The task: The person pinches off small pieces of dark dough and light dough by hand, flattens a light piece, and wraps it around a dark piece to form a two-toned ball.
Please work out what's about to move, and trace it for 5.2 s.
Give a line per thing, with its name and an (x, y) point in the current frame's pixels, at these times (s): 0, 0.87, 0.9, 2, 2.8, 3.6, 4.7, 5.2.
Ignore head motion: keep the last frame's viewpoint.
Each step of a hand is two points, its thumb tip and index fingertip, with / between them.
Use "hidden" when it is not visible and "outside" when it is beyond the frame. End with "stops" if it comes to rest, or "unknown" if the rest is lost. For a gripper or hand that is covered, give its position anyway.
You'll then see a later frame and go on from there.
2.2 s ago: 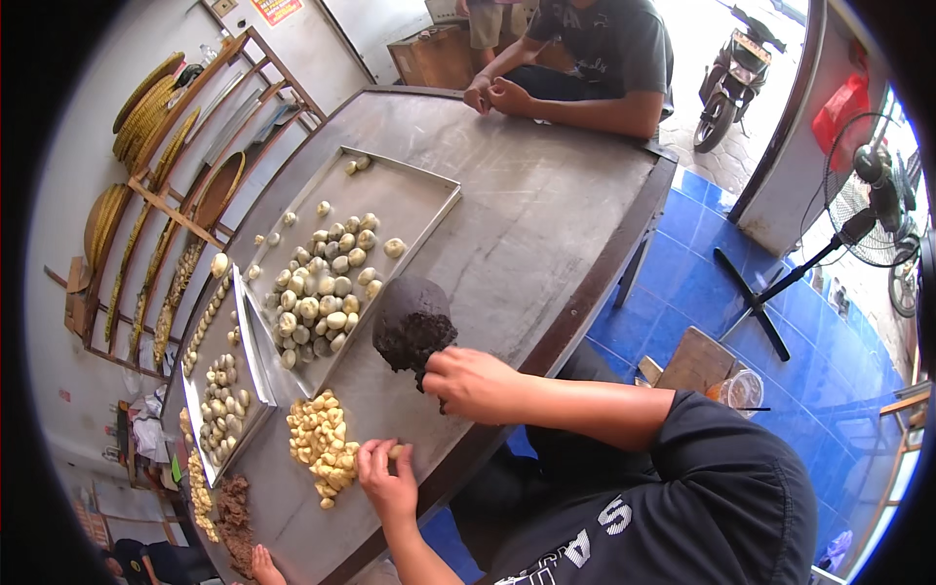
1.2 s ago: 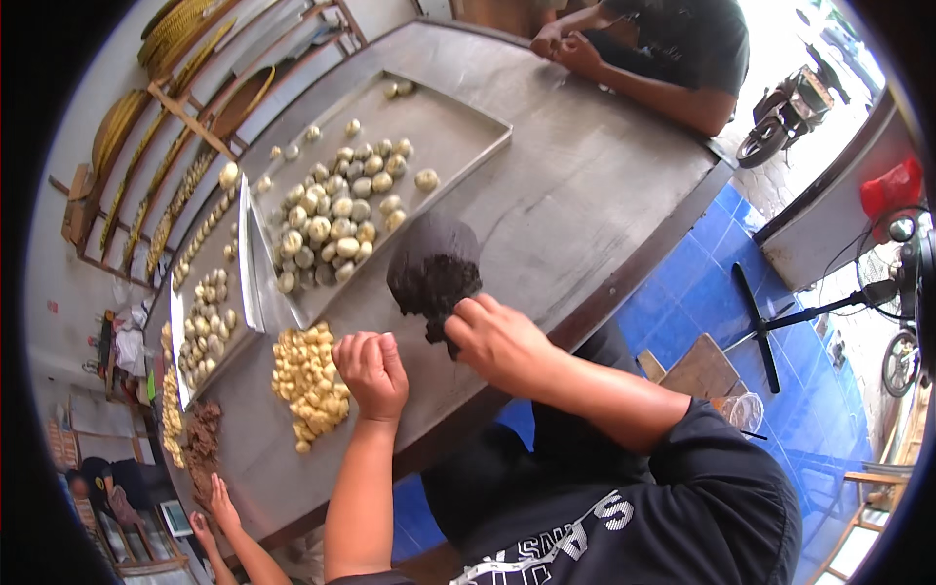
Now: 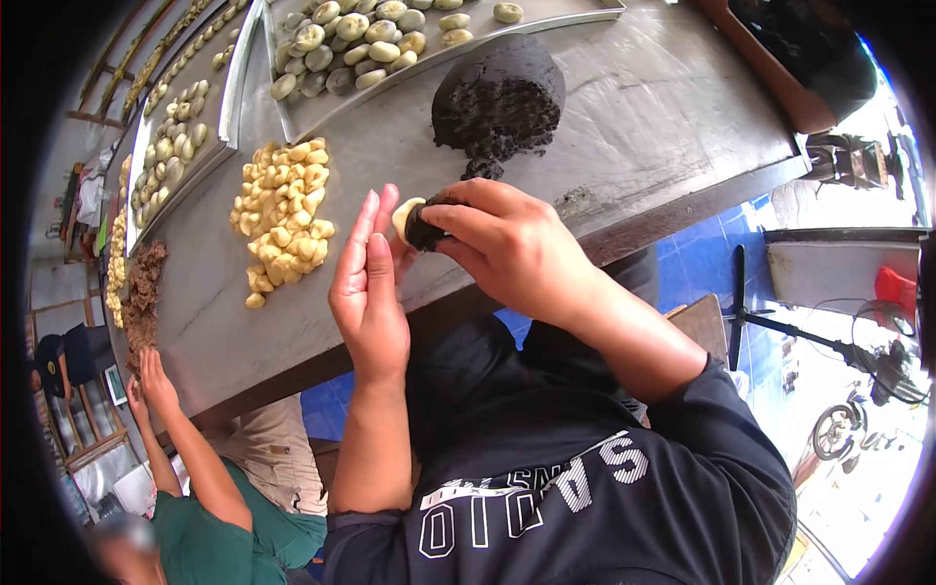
light dough piece: (407, 218) (428, 298) (429, 299) (423, 281) (384, 282) (380, 277) hidden (411, 265)
small dark dough piece: (426, 227) (429, 296) (430, 298) (426, 278) hidden hidden hidden hidden
left hand: (389, 236)/(375, 205) (483, 320)/(437, 272) (483, 314)/(437, 271) (478, 296)/(439, 268) (426, 273)/(410, 285) (422, 280)/(398, 285) (415, 258)/(418, 235) (412, 267)/(411, 214)
right hand: (447, 248)/(435, 225) (439, 276)/(418, 238) (436, 276)/(412, 237) (474, 270)/(468, 251) (478, 198)/(482, 193) (466, 210)/(469, 207) (470, 205)/(480, 197) (483, 200)/(488, 195)

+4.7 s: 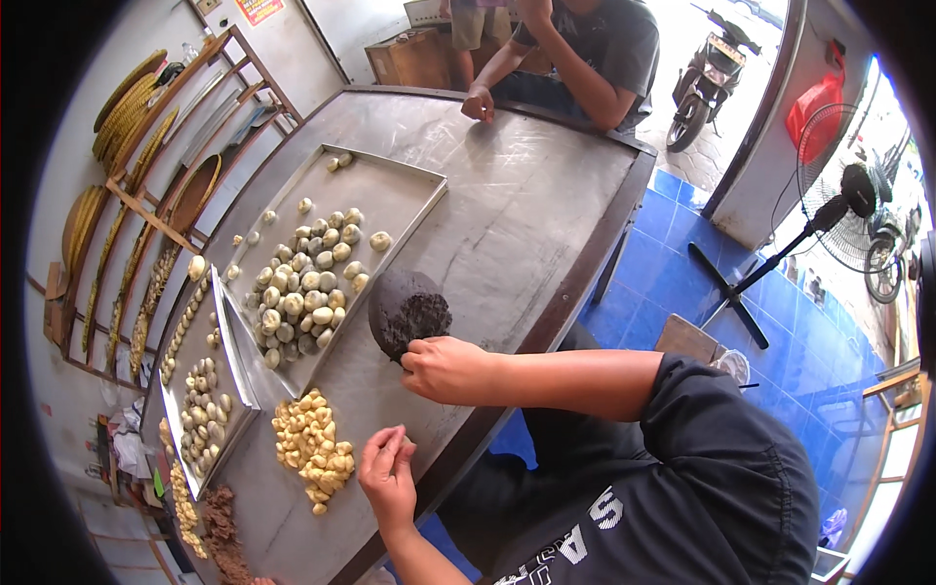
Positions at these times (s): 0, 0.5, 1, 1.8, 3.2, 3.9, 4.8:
left hand: (408, 444)/(402, 429) (410, 450)/(389, 418) (417, 451)/(386, 423) (409, 449)/(386, 431) (396, 439)/(388, 445) (418, 465)/(392, 452) (312, 477)/(281, 473)
right hand: (423, 395)/(427, 386) (429, 387)/(431, 381) (425, 384)/(430, 376) (434, 381)/(436, 375) (450, 383)/(430, 379) (428, 402)/(428, 390) (436, 378)/(424, 374)

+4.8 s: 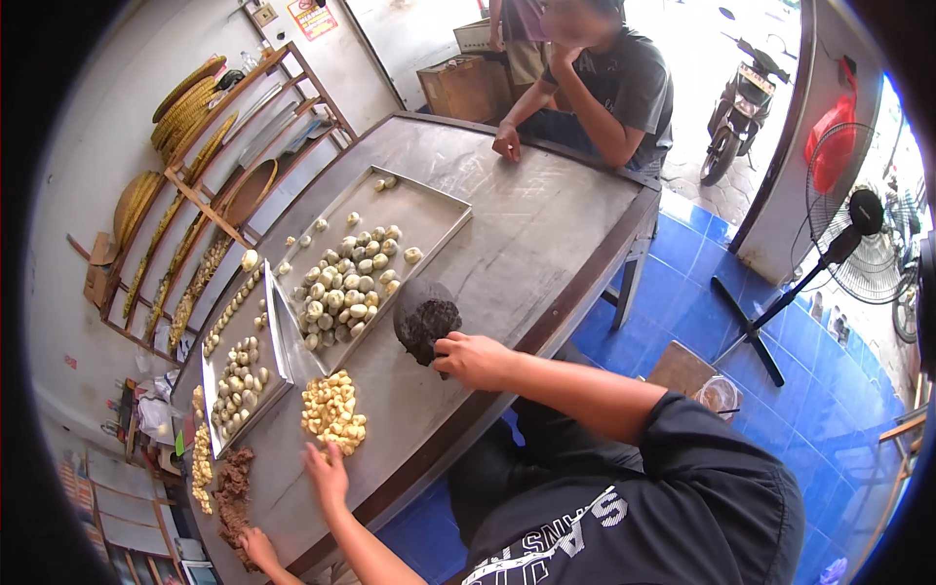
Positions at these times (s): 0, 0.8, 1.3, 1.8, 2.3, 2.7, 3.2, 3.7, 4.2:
light dough piece: hidden (355, 454) (346, 462) (343, 460) (408, 430) (407, 430) (405, 431) (395, 422) (404, 424)
left hand: (335, 442)/(308, 435) (360, 456)/(350, 446) (340, 461)/(331, 454) (337, 451)/(335, 448) (408, 433)/(403, 427) (401, 421)/(392, 418) (411, 435)/(402, 429) (404, 424)/(399, 417) (418, 431)/(406, 421)
right hand: (452, 368)/(443, 364) (454, 380)/(447, 365) (461, 383)/(449, 369) (454, 390)/(454, 373) (453, 385)/(449, 374) (453, 385)/(455, 376) (486, 342)/(473, 336) (452, 372)/(448, 368) (463, 393)/(457, 383)

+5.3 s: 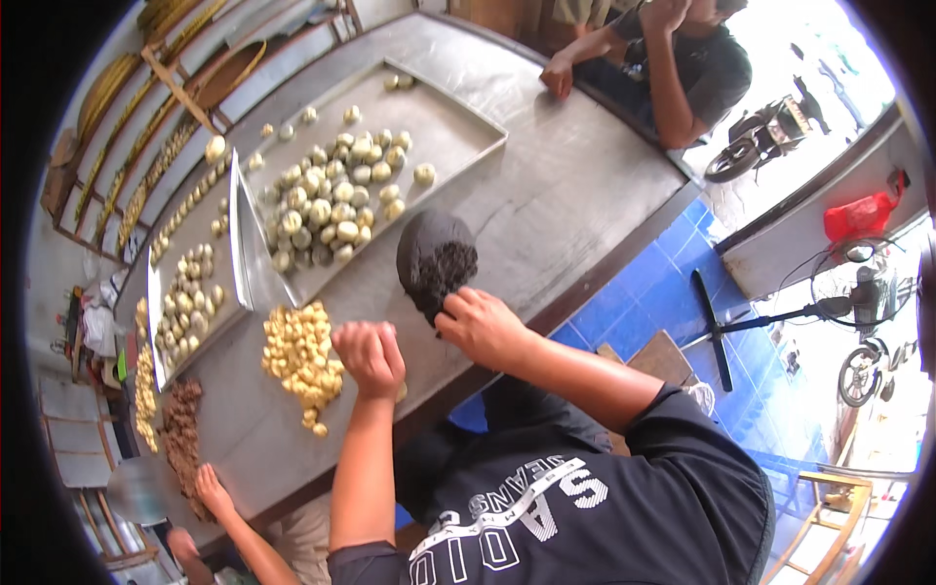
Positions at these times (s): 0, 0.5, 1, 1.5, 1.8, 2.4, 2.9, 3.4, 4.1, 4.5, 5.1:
light dough piece: (399, 392) (399, 392) (398, 378) (391, 390) (410, 403) (385, 395) (396, 397) (413, 400) (360, 409) (355, 414) (398, 380)
small dark dough piece: hidden hidden (419, 368) (399, 390) (411, 401) (385, 390) (397, 395) (414, 397) hidden hidden hidden
left hand: (408, 329)/(402, 338) (379, 382)/(370, 378) (377, 371)/(368, 356) (425, 383)/(400, 374) (457, 420)/(416, 393) (375, 383)/(397, 384) (437, 398)/(408, 385) (453, 400)/(416, 396) (345, 389)/(369, 409) (376, 394)/(378, 410) (410, 379)/(391, 347)
right hand: (453, 336)/(455, 327) (453, 346)/(454, 335) (433, 373)/(424, 357) (423, 403)/(409, 390) (421, 395)/(391, 368) (425, 355)/(418, 352) (431, 363)/(422, 356) (431, 372)/(418, 347) (453, 328)/(445, 324) (434, 361)/(433, 359) (446, 329)/(433, 317)

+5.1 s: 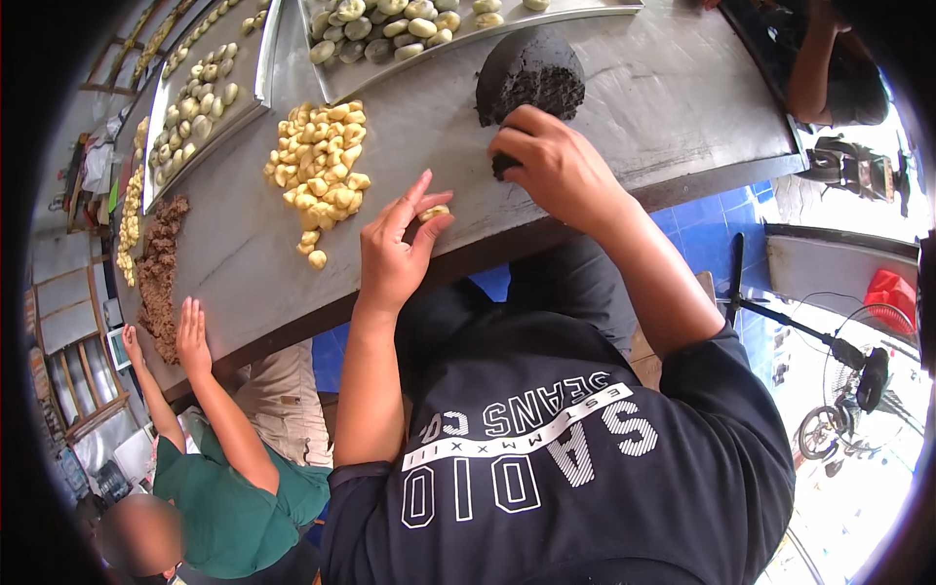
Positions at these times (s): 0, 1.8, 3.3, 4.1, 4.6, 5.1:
light dough piece: hidden hidden (298, 247) (359, 214) (379, 216) (401, 218)
left hand: (448, 216)/(437, 171) (441, 184)/(432, 188) (298, 251)/(283, 242) (356, 206)/(355, 203) (434, 226)/(424, 209) (439, 228)/(428, 214)
right hand: (512, 168)/(501, 148) (524, 186)/(509, 169) (536, 145)/(548, 147) (515, 180)/(520, 147) (509, 186)/(518, 167) (508, 186)/(514, 173)

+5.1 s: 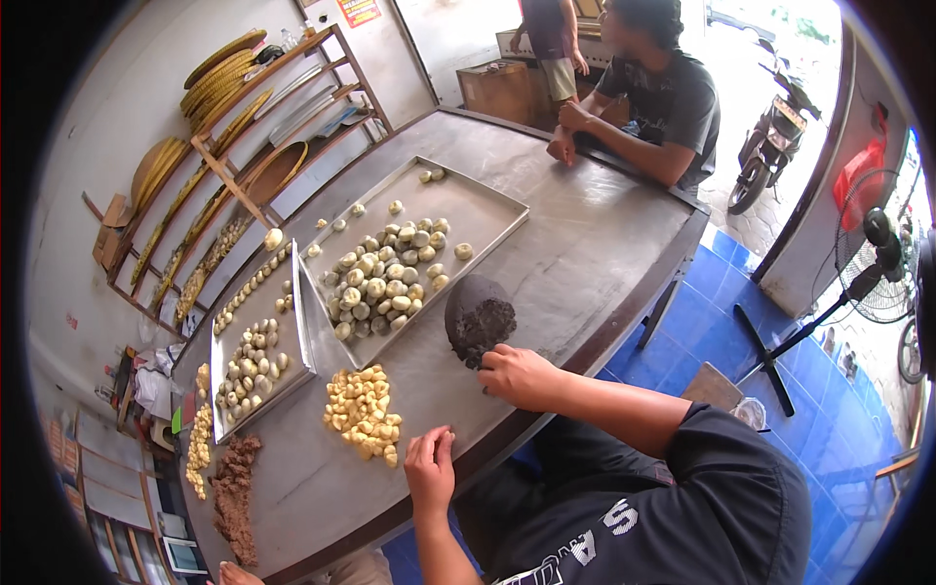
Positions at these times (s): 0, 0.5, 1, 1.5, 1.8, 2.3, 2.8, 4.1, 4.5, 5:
light dough piece: (426, 440) (442, 438) (442, 440) (442, 442) (439, 442) (443, 417) (439, 418) (459, 433) (458, 449) hidden
small dark dough piece: hidden hidden hidden hidden hidden (503, 379) (450, 413) (463, 435) (458, 447) hidden
left hand: (454, 440)/(444, 432) (445, 443)/(433, 431) (446, 372)/(435, 389) (423, 390)/(422, 393) (433, 444)/(423, 439) (425, 422)/(415, 407) (446, 426)/(436, 410) (447, 425)/(460, 431) (503, 453)/(469, 448) (502, 452)/(480, 433)
right hand: (490, 395)/(491, 384) (497, 392)/(496, 385) (502, 380)/(500, 371) (503, 391)/(498, 378) (509, 387)/(503, 378) (511, 391)/(498, 372) (466, 422)/(450, 409) (492, 387)/(481, 366) (475, 443)/(443, 414) (472, 448)/(437, 426)

